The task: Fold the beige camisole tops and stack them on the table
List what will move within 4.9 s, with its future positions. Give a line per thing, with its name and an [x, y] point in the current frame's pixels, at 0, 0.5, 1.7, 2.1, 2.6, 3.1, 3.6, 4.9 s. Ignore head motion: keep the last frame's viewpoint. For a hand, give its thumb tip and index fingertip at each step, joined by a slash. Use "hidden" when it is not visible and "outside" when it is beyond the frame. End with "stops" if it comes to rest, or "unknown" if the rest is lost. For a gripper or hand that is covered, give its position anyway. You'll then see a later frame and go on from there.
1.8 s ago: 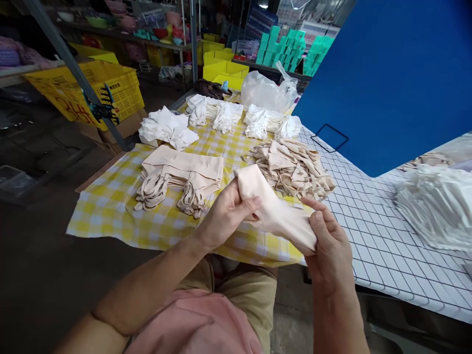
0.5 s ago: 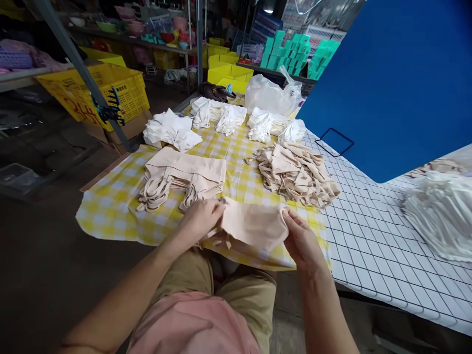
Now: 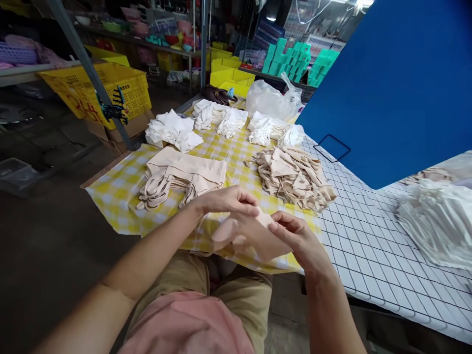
beige camisole top: [251, 234] [266, 229] [257, 225] [258, 218] [253, 213] [252, 218] [253, 219] [257, 219]
left hand: [262, 214]/[251, 218] [230, 204]/[221, 204] [232, 192]/[236, 192] [242, 207]/[249, 191] [268, 237]/[274, 221] [290, 266]/[291, 237] [290, 261]/[292, 238] [283, 255]/[273, 258]
right hand: [270, 225]/[269, 230] [335, 235]/[325, 247] [290, 216]/[291, 220] [282, 214]/[281, 204] [292, 279]/[290, 277] [300, 302]/[294, 288] [361, 325]/[351, 315] [285, 261]/[280, 259]

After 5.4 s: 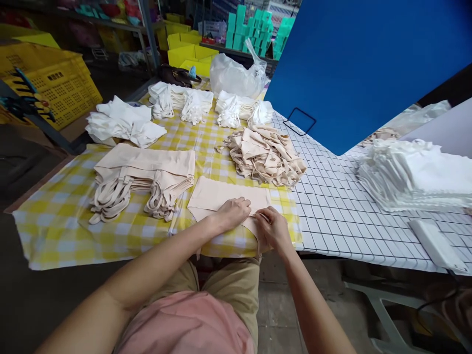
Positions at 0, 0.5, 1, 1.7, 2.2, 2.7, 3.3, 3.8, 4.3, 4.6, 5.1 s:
left hand: [247, 214]/[245, 217] [249, 210]/[248, 211] [249, 210]/[246, 211] [240, 220]/[249, 214] [200, 230]/[212, 221] [201, 242]/[213, 228] [204, 242]/[213, 228] [211, 220]/[210, 228] [209, 214]/[209, 221] [213, 208]/[217, 210] [218, 205]/[217, 206]
right hand: [257, 214]/[254, 218] [255, 210]/[251, 215] [255, 209]/[251, 215] [275, 251]/[275, 246] [193, 254]/[193, 251] [217, 284]/[206, 275] [245, 215]/[237, 224] [210, 224]/[210, 237] [218, 217]/[213, 222] [223, 208]/[219, 214] [224, 204]/[222, 210]

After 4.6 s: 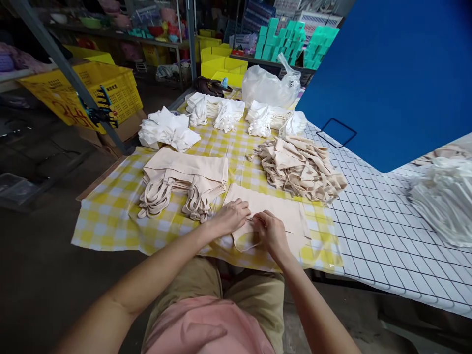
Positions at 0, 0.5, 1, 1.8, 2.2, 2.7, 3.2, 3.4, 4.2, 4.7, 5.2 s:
beige camisole top: [265, 210] [265, 210] [266, 211] [266, 216] [269, 216] [288, 189] [266, 232] [266, 233] [229, 214] [185, 168] [191, 173]
left hand: [245, 217]/[248, 219] [249, 214]/[247, 214] [246, 213]/[247, 216] [232, 190]/[229, 190] [235, 194]/[236, 195] [252, 168]/[249, 167] [221, 230]/[227, 235] [221, 234]/[231, 237] [141, 181]/[143, 181] [147, 142]/[144, 148] [164, 149]/[162, 154]
right hand: [256, 218]/[251, 223] [256, 213]/[253, 219] [254, 212]/[253, 213] [298, 207]/[302, 210] [299, 213]/[310, 216] [329, 196]/[329, 194] [314, 261]/[307, 260] [316, 265]/[306, 261] [310, 218]/[304, 215] [225, 154]/[230, 164] [224, 158]/[224, 163]

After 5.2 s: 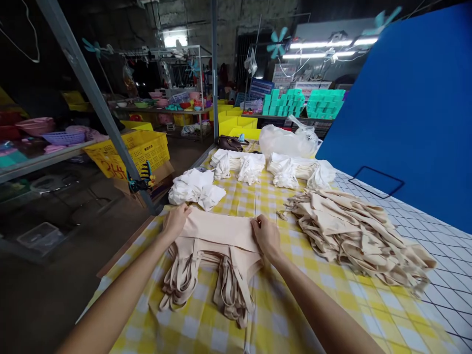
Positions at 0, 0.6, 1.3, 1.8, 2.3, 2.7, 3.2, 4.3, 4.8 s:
beige camisole top: [339, 214] [338, 215] [363, 234] [367, 335] [347, 335] outside outside hidden hidden
left hand: [191, 209]/[189, 213] [218, 230]/[218, 218] [314, 278]/[312, 245] [363, 317]/[341, 309] outside/[340, 304] outside outside outside unknown
right hand: [255, 219]/[254, 224] [331, 225]/[327, 218] [403, 224]/[377, 218] [410, 258]/[381, 243] [348, 297]/[335, 298] [358, 312]/[351, 317] outside unknown

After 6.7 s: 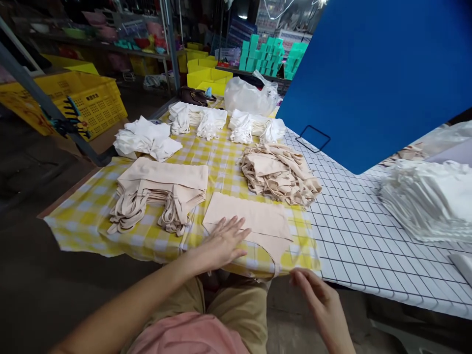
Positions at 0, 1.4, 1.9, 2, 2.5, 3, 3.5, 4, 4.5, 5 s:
left hand: [245, 252]/[250, 231] [294, 259]/[289, 234] [290, 258]/[289, 234] [290, 257]/[291, 238] [299, 258]/[293, 268] [267, 240]/[267, 245] [262, 229]/[261, 230] stops
right hand: [292, 271]/[287, 275] [364, 349]/[344, 319] [394, 304]/[374, 309] [366, 285]/[355, 294] [300, 261]/[296, 272] [281, 246]/[275, 249] [273, 230]/[270, 235] [270, 227]/[265, 230] stops

